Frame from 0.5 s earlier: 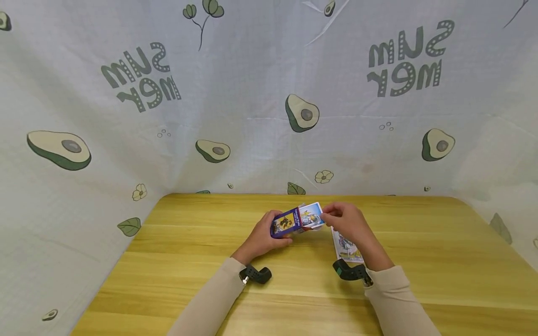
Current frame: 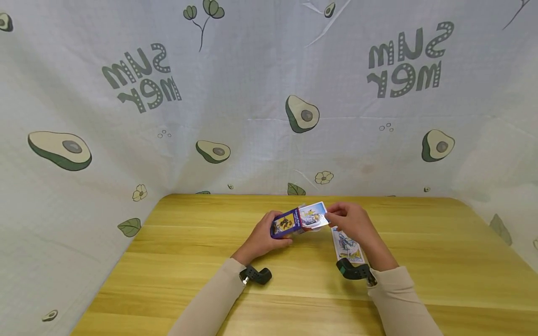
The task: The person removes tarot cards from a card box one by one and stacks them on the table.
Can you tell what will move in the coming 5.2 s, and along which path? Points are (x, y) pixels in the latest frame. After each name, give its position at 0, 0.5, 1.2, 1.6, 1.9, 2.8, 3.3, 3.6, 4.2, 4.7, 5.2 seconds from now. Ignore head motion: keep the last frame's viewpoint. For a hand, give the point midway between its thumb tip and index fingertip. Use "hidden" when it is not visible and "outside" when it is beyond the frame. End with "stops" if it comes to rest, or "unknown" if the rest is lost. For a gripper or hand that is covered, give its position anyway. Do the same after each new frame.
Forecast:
blue tarot card with robed figure: (314, 216) (316, 215) (319, 213) (321, 212) (325, 211) (337, 207) (345, 207) (348, 207) (350, 212) (352, 218) (353, 226)
right hand: (337, 215) (342, 213) (347, 211) (351, 209) (356, 206) (368, 204) (376, 207) stops

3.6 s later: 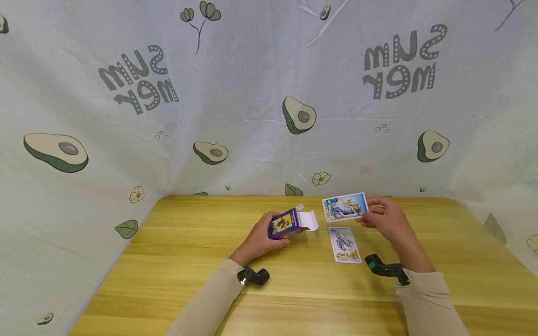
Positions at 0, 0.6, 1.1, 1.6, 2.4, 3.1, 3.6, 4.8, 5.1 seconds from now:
blue tarot card with robed figure: (346, 207) (347, 213) (349, 218) (350, 226) (350, 231) (346, 239) (346, 240) stops
right hand: (374, 209) (375, 211) (375, 210) (374, 211) (368, 215) (362, 225) (363, 226) (361, 229) (360, 231)

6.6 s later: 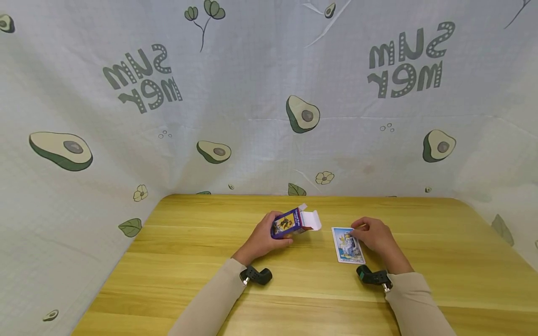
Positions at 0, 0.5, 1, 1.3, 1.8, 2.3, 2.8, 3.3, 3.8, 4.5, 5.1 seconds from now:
right hand: (364, 232) (359, 224) (344, 217) (337, 214) (327, 212) (319, 215) stops

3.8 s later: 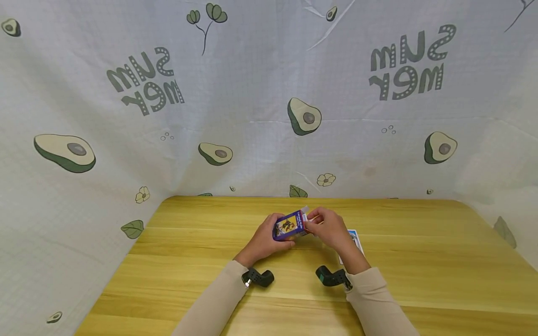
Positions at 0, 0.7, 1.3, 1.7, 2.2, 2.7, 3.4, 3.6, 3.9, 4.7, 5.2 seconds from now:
white tarot card with yellow coin: hidden hidden (307, 217) (308, 218) (309, 219) (310, 221) (312, 220) (313, 220) (314, 219) (317, 219) (319, 217)
right hand: (318, 223) (318, 222) (319, 221) (321, 220) (324, 220) (327, 219) (331, 218) (332, 217) (334, 217) (339, 215) (343, 213)

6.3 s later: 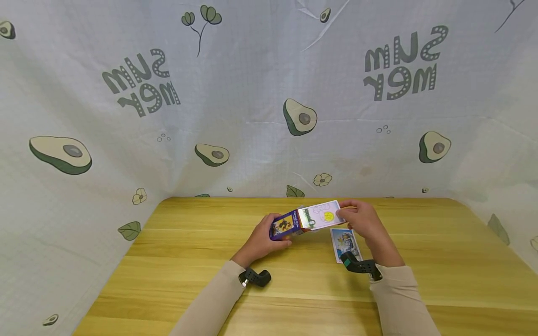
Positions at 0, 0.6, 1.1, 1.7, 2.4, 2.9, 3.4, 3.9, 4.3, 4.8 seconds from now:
white tarot card with yellow coin: (322, 215) (329, 214) (336, 213) (345, 219) (352, 231) (354, 233) (353, 235) (349, 240) (348, 243) (347, 244)
right hand: (348, 210) (357, 209) (363, 207) (368, 207) (370, 216) (372, 219) (369, 221) (365, 226) (364, 230) (364, 232)

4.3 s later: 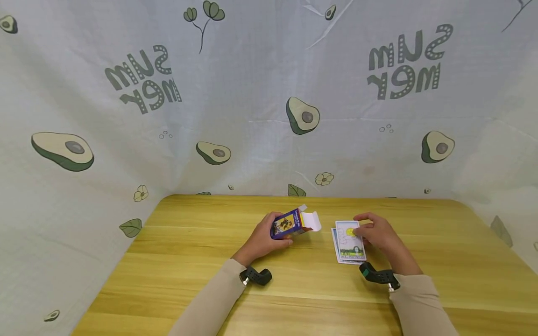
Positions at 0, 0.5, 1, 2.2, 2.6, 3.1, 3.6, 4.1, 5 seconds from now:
right hand: (367, 228) (367, 230) (366, 231) (363, 232) (362, 232) (362, 231) (360, 224) (351, 219) (332, 210)

